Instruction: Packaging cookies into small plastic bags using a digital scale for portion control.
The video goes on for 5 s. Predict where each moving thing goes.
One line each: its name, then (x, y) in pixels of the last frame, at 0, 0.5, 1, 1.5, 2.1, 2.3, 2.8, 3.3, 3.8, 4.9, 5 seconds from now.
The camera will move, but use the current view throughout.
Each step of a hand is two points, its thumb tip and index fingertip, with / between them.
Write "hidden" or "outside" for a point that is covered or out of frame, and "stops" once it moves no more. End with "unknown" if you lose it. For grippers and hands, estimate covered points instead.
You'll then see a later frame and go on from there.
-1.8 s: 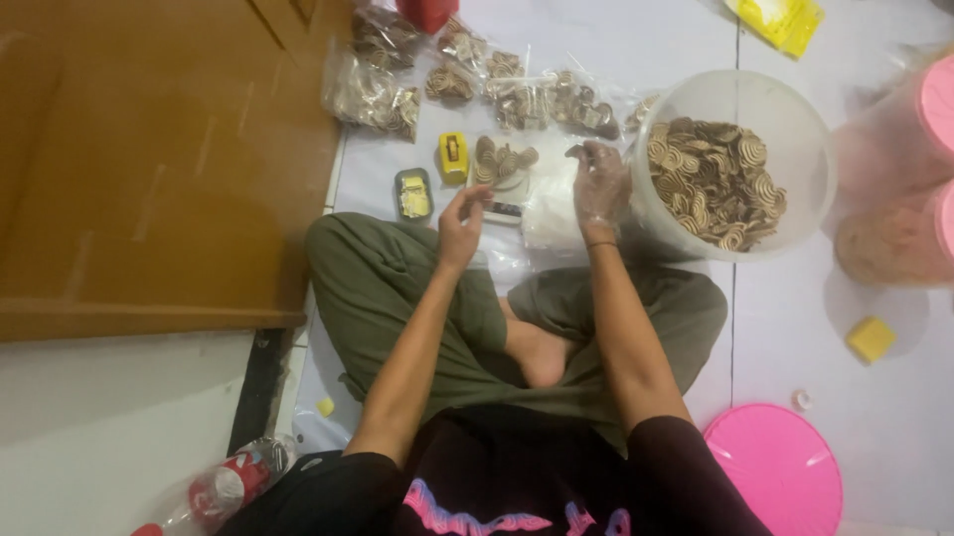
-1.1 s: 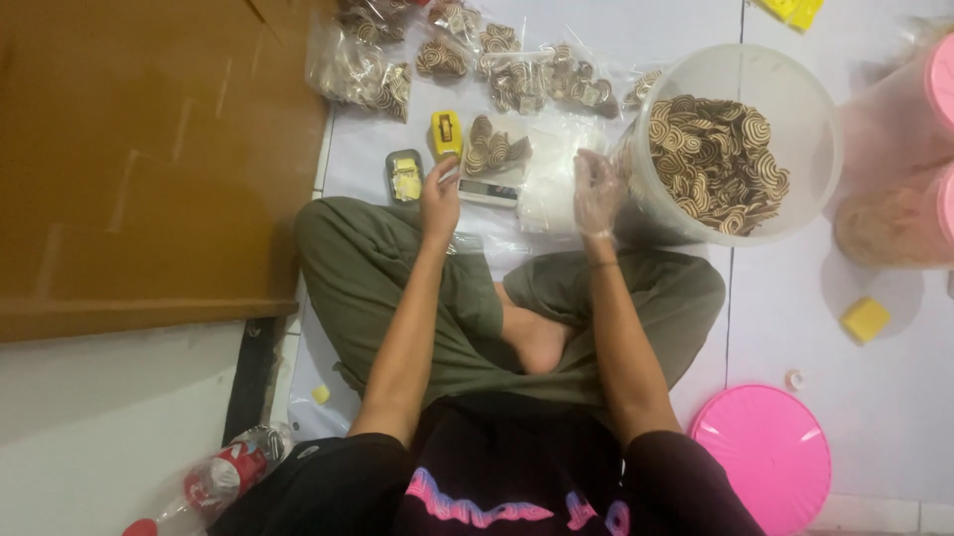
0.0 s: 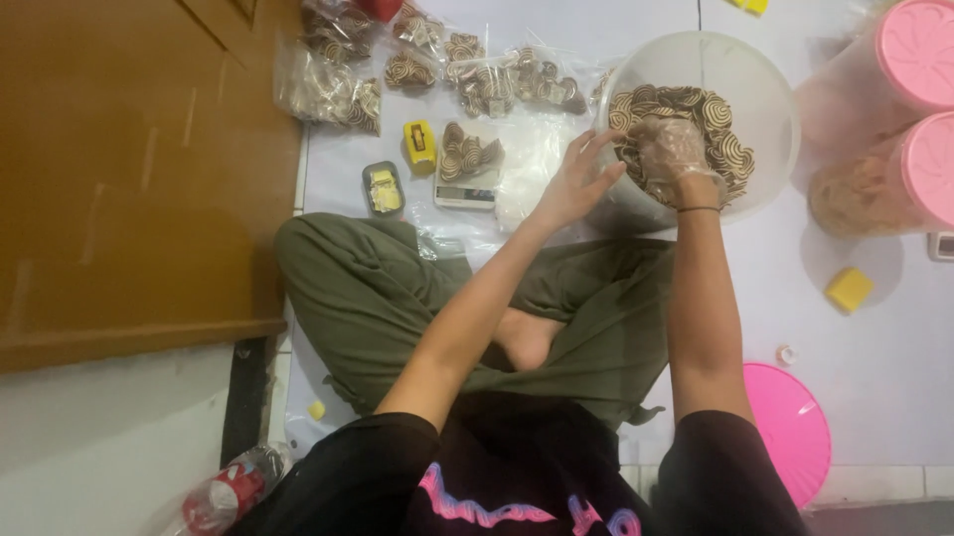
clear plastic bag of spiral cookies: (470, 153) (470, 153) (470, 153) (470, 153) (470, 153) (470, 153) (512, 114) (459, 176) (494, 167) (494, 205) (499, 199)
left hand: (628, 164)/(624, 130) (541, 195)/(544, 176) (437, 201)/(441, 186) (392, 190)/(395, 174) (413, 199)/(416, 184) (450, 200)/(454, 186) (511, 219)/(512, 203) (445, 171)/(462, 157) (470, 165)/(470, 147) (488, 168)/(498, 152) (487, 167)/(498, 157)
right hand: (645, 139)/(630, 132) (605, 138)/(592, 109) (511, 128)/(515, 123) (547, 158)/(540, 154) (534, 162)/(537, 150) (502, 149)/(530, 129) (499, 91)/(500, 99) (537, 141)/(543, 123) (523, 157)/(529, 157) (516, 181)/(511, 174) (519, 181)/(509, 175)

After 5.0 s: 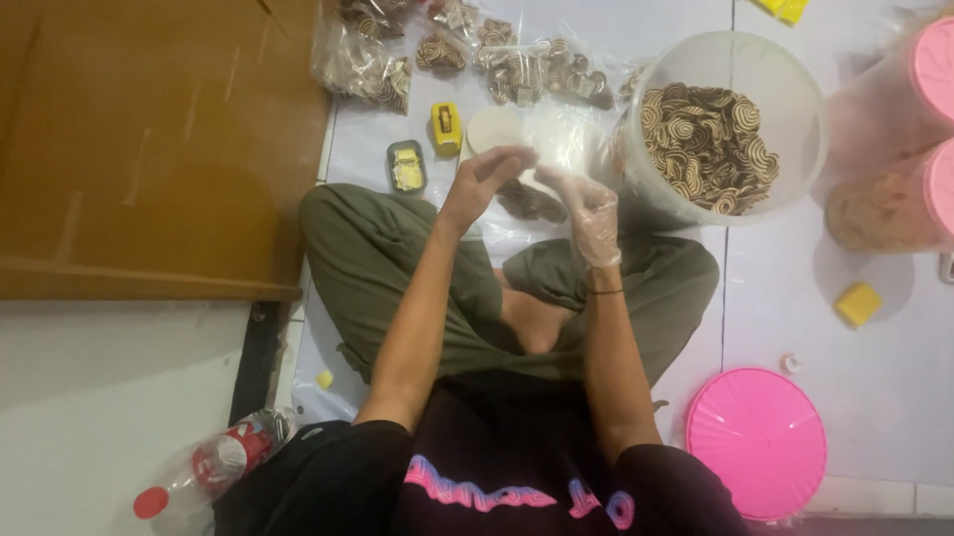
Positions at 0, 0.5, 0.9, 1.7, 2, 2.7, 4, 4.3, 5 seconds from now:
clear plastic bag of spiral cookies: (529, 194) (519, 192) (518, 186) (520, 170) (531, 175) (528, 173) (527, 206) (531, 213) (528, 219)
left hand: (520, 160)/(531, 151) (521, 148)/(521, 124) (517, 154)/(529, 154) (493, 142)/(524, 135) (502, 145)/(525, 136) (499, 151)/(526, 135) (531, 181)/(530, 169) (530, 185)/(537, 182) (529, 190)/(537, 186)
right hand: (553, 177)/(542, 170) (542, 172)/(531, 168) (548, 160)/(560, 132) (558, 142)/(541, 146) (581, 137)/(563, 147) (544, 108)/(548, 108) (533, 178)/(536, 171) (535, 183)/(537, 177) (537, 200)/(537, 190)

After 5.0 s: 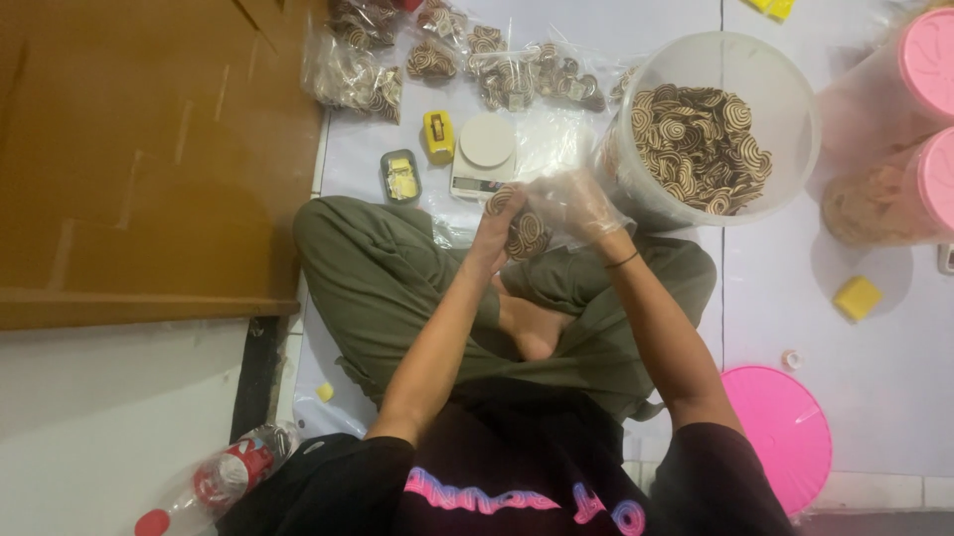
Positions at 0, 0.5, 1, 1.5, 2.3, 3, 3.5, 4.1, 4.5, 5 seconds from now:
clear plastic bag of spiral cookies: (520, 222) (496, 191) (520, 194) (505, 191) (489, 173) (532, 152) (521, 181) (529, 183) (531, 187) (537, 189)
left hand: (520, 194)/(528, 189) (472, 160)/(486, 150) (509, 196)/(521, 157) (500, 187)/(517, 168) (499, 181)/(495, 150) (419, 171)/(411, 150) (409, 165)/(415, 160) (402, 163)/(404, 162) (406, 169)/(405, 166) (398, 158)/(398, 162)
right hand: (528, 203)/(527, 193) (579, 128)/(578, 112) (542, 164)/(546, 158) (527, 171)/(551, 177) (578, 174)/(602, 180) (581, 117)/(562, 125) (557, 146)/(542, 157) (576, 147)/(556, 155) (581, 151)/(561, 161) (590, 155)/(570, 163)

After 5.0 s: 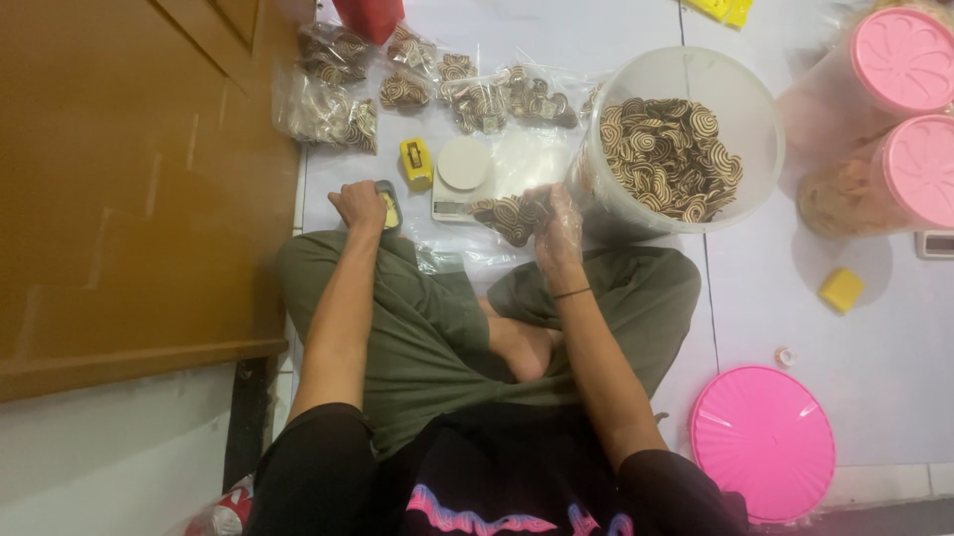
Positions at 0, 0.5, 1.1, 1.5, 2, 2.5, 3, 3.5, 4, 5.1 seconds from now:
clear plastic bag of spiral cookies: (510, 217) (529, 213) (520, 225) (520, 230) (511, 235) (536, 229) (541, 230) (518, 241) (516, 245) (526, 232)
left hand: (376, 193)/(377, 197) (379, 188)/(375, 191) (451, 151)/(475, 155) (512, 197)/(508, 199) (526, 195)/(512, 199) (498, 188)/(492, 192) (481, 194)/(472, 186) (477, 212)/(472, 200) (499, 227)/(487, 188) (426, 186)/(411, 161)
right hand: (558, 181)/(540, 190) (579, 179)/(560, 188) (543, 200)/(531, 213) (550, 201)/(545, 206) (546, 204)/(501, 199) (551, 195)/(560, 187) (562, 199)/(567, 197) (514, 221)/(534, 208) (510, 211)/(533, 202) (555, 200)/(552, 196)

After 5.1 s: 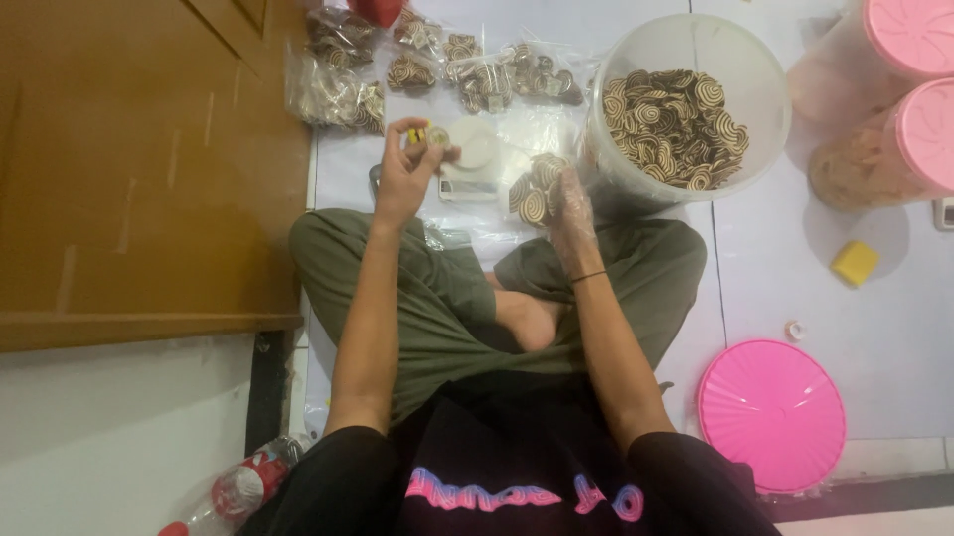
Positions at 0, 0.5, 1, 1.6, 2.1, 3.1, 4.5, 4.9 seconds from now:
clear plastic bag of spiral cookies: (537, 192) (522, 215) (516, 208) (511, 215) (516, 212) (518, 211) (520, 208) (526, 205)
small pale yellow label: (438, 137) (483, 175) (523, 208) hidden hidden hidden hidden hidden
left hand: (438, 147)/(423, 122) (498, 218)/(494, 212) (515, 218)/(513, 204) (534, 228)/(525, 219) (527, 230)/(527, 221) (532, 218)/(526, 221) (532, 217)/(534, 218) (524, 208)/(521, 210)
right hand: (564, 155)/(562, 158) (542, 188)/(531, 181) (538, 171)/(524, 161) (521, 164)/(534, 167) (523, 169)/(542, 172) (520, 170)/(538, 176) (544, 164)/(553, 173) (554, 162)/(560, 168)

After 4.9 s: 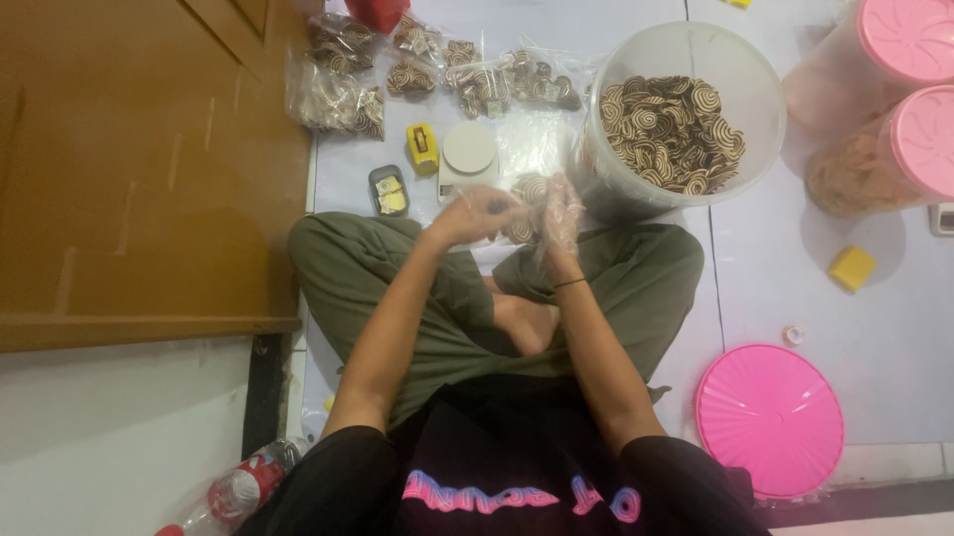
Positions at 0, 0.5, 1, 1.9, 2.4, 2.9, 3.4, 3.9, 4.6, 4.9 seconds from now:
clear plastic bag of spiral cookies: (526, 208) (546, 187) (513, 190) (525, 201) (526, 196) (528, 197) (529, 199) (527, 201) (526, 192) (532, 185)
left hand: (524, 211)/(522, 214) (494, 173)/(432, 125) (482, 162)/(490, 153) (507, 190)/(503, 170) (497, 187)/(495, 177) (502, 195)/(499, 189) (491, 186)/(491, 180) (501, 187)/(503, 184) (465, 169)/(483, 178) (483, 183)/(484, 196)
right hand: (554, 166)/(560, 172) (586, 157)/(585, 155) (547, 184)/(551, 173) (562, 161)/(566, 168) (561, 155)/(560, 167) (554, 156)/(555, 169) (571, 155)/(563, 169) (566, 155)/(554, 169) (562, 145)/(552, 155) (583, 136)/(574, 139)

